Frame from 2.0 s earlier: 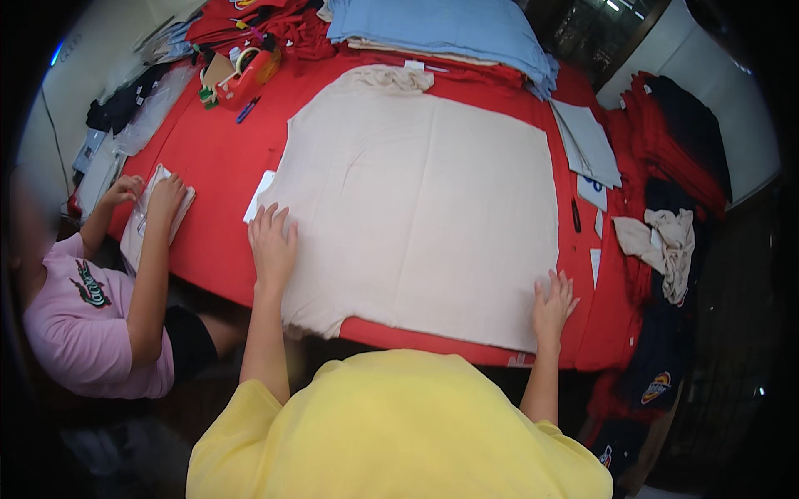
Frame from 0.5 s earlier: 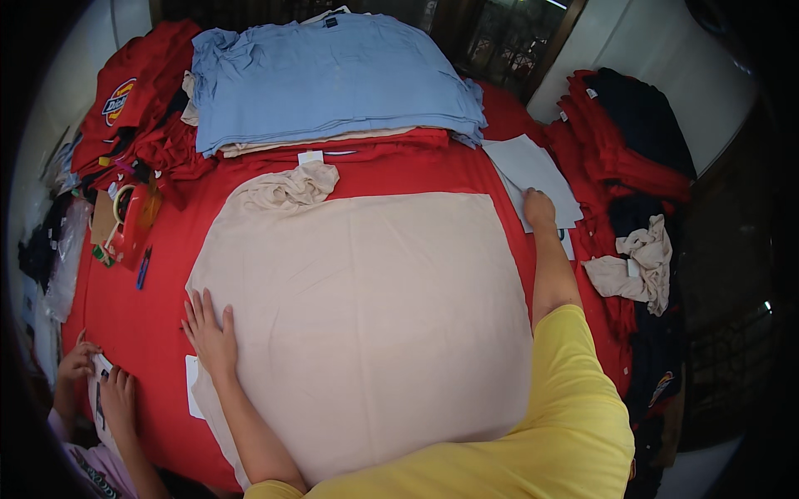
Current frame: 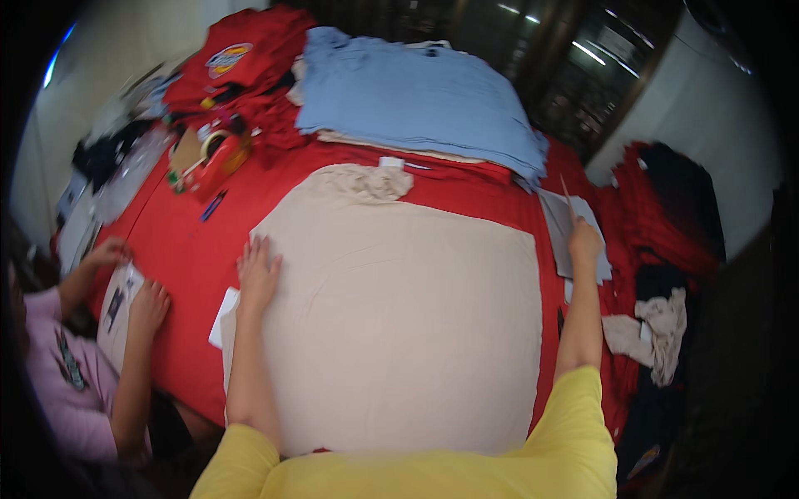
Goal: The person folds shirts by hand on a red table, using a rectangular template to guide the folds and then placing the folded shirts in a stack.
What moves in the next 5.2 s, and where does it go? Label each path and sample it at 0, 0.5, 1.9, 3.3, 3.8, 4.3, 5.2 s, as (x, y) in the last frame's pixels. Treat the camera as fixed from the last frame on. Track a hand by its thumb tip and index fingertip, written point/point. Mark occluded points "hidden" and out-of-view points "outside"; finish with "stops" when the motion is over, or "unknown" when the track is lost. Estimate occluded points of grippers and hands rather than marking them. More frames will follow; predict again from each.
beige shirt: (387, 318) (387, 318) (387, 318) (387, 318) (384, 339) (390, 337) (385, 321)
rectangular cardboard template: (577, 215) (306, 312) (282, 304) (293, 295) (287, 303) (298, 301) (297, 295)
left hand: (275, 261)/(261, 241) (232, 335)/(221, 335) (225, 329)/(215, 324) unknown
right hand: (575, 229)/(577, 222) (401, 270)/(398, 249) (332, 257)/(329, 241) (331, 257)/(326, 243) (347, 262)/(344, 244) (390, 270)/(386, 260) (375, 216)/(373, 198)

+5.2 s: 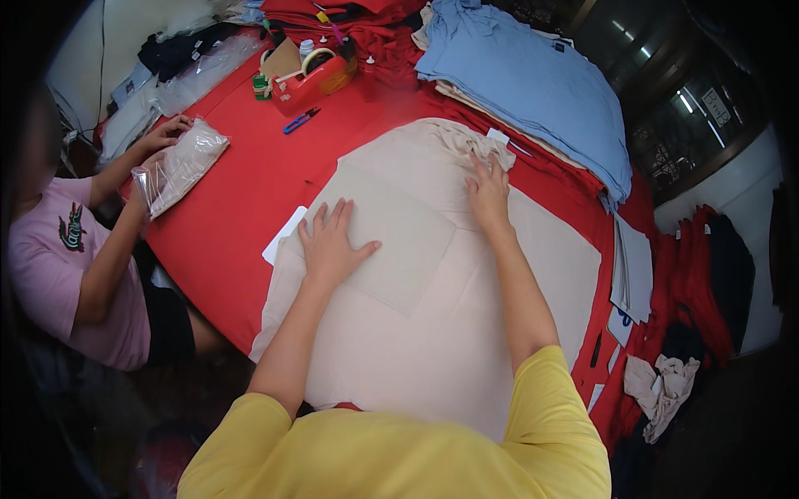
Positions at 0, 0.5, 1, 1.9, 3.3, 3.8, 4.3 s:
beige shirt: (437, 287) (403, 296) (411, 311) (436, 324) (407, 342) (406, 329) (401, 332)
left hand: (374, 243)/(351, 207) (372, 252)/(356, 213) (343, 237)/(354, 208) (345, 229)/(355, 216) (327, 257)/(343, 240) (334, 261)/(348, 231) (356, 199)/(344, 234)
right hand: (471, 182)/(474, 163) (391, 189)/(385, 165) (456, 218)/(436, 200) (558, 320)/(572, 307) (417, 346)/(424, 322) (337, 434)/(353, 420) (307, 398)/(306, 409)

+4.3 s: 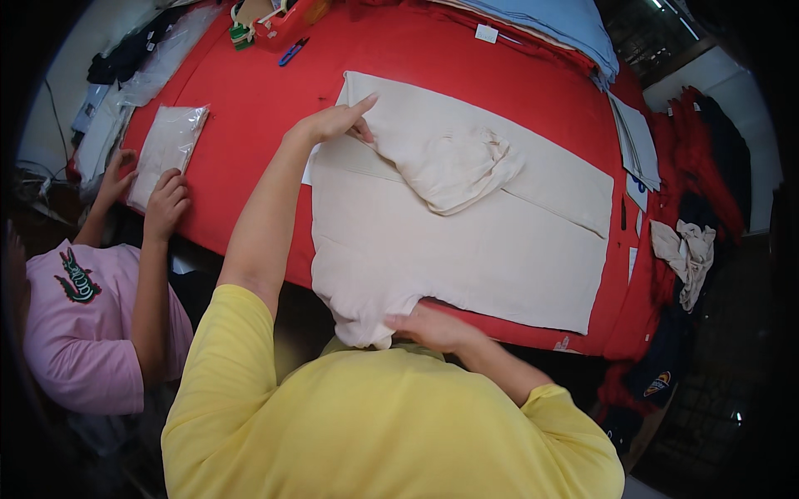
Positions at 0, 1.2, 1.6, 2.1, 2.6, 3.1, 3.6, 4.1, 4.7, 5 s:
beige shirt: (449, 218) (475, 165) (468, 164) (464, 157) (459, 161) (442, 147) (453, 151) (468, 157) (503, 174) (497, 175)
left hand: (376, 99)/(367, 140) (349, 117)/(340, 116) (350, 116)/(334, 114) (415, 109)/(410, 86) (443, 128)/(429, 95) (374, 122)/(363, 88) (355, 124)/(346, 103) (333, 126)/(346, 122) (504, 169)/(507, 157) (510, 179)/(513, 156)
right hand: (382, 308)/(379, 326) (609, 186)/(611, 189) (584, 197)/(593, 186) (504, 90)/(503, 89) (493, 53)/(497, 60) (439, 40)/(424, 27) (494, 68)/(489, 48) (512, 204)/(502, 190) (595, 199)/(595, 189) (590, 210)/(603, 209)

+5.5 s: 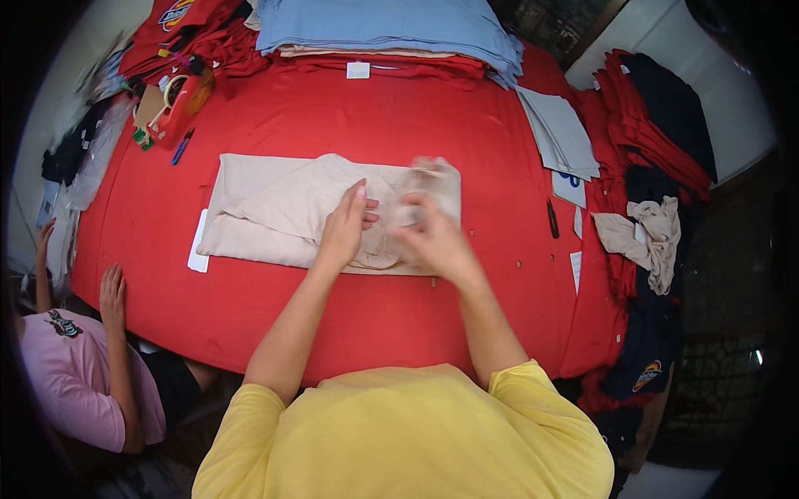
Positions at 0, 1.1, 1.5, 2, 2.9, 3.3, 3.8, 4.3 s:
beige shirt: (325, 212) (260, 202) (277, 203) (277, 202) (322, 236) (320, 242) (332, 228) (338, 226)
left hand: (376, 203)/(368, 183) (203, 196)/(209, 194) (224, 197)/(206, 197) (223, 195)/(210, 190) (296, 278)/(277, 273) (266, 262)/(253, 261) (294, 284)/(284, 287) (290, 277)/(291, 274)
right hand: (405, 229)/(413, 205) (437, 218)/(414, 212) (390, 235)/(379, 228) (336, 197)/(338, 196) (328, 219)/(336, 183) (314, 202)/(328, 154) (308, 219)/(322, 177) (404, 274)/(411, 265)

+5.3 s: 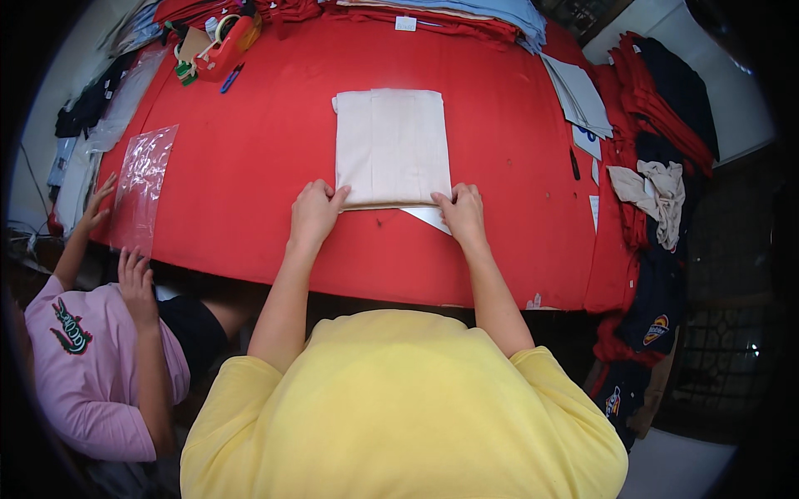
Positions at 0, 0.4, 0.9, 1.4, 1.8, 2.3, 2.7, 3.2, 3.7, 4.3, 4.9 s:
beige shirt: (392, 147) (390, 151) (414, 199) (363, 209) (351, 205) (351, 204) (254, 172) (215, 165) stops
light blue shirt: (481, 9) (481, 9) (481, 9) (481, 9) (481, 9) (481, 9) (481, 9) outside outside (427, 212) (424, 249)
left hand: (343, 190)/(327, 201) (339, 193)/(329, 197) (301, 111)/(309, 103) (327, 138)/(327, 139) (328, 134)/(327, 135) (327, 134)/(326, 133) (231, 116)/(230, 112) (229, 112)/(219, 103) (351, 168)/(344, 151) (379, 133)/(373, 130) (387, 154)/(397, 155)
right hand: (436, 195)/(450, 201) (432, 198)/(451, 187) (503, 126)/(491, 114) (417, 141)/(421, 134) (352, 143)/(352, 137) (418, 151)/(417, 151) (311, 126)/(308, 128) (398, 6)/outside (468, 33)/(468, 31) (448, 169)/(456, 146) (410, 185)/(407, 165)

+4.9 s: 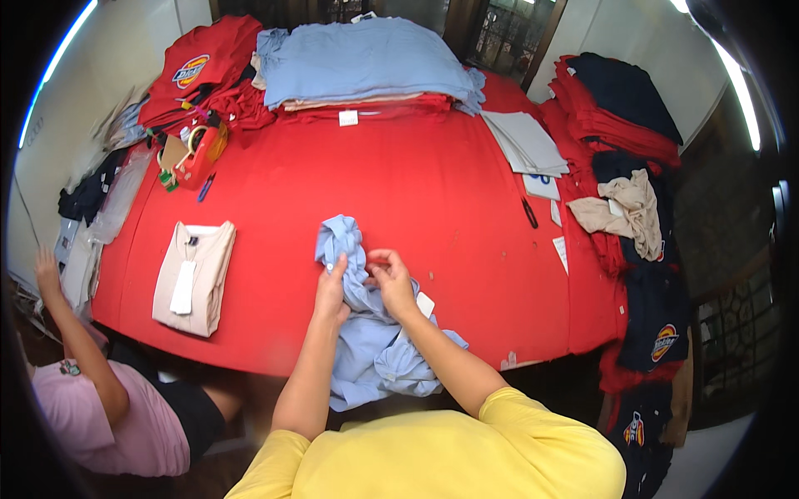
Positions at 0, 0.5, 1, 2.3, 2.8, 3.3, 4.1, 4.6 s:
light blue shirt: (372, 331) outside (427, 305) (396, 276) (401, 280) (394, 265) (396, 228) (396, 228)
left hand: (338, 248)/(349, 247) (47, 278)/(51, 241) (155, 118)/(166, 107) (237, 336)/(235, 341) (258, 364)/(248, 345) (286, 310)/(273, 293) (322, 178)/(312, 162) (324, 167)/(320, 150)
right hand: (367, 273)/(363, 254) (480, 328)/(473, 320) (580, 208)/(574, 197) (548, 311)/(554, 301) (535, 347)/(540, 338) (513, 299)/(519, 283) (454, 184)/(462, 167) (531, 160)/(537, 154)

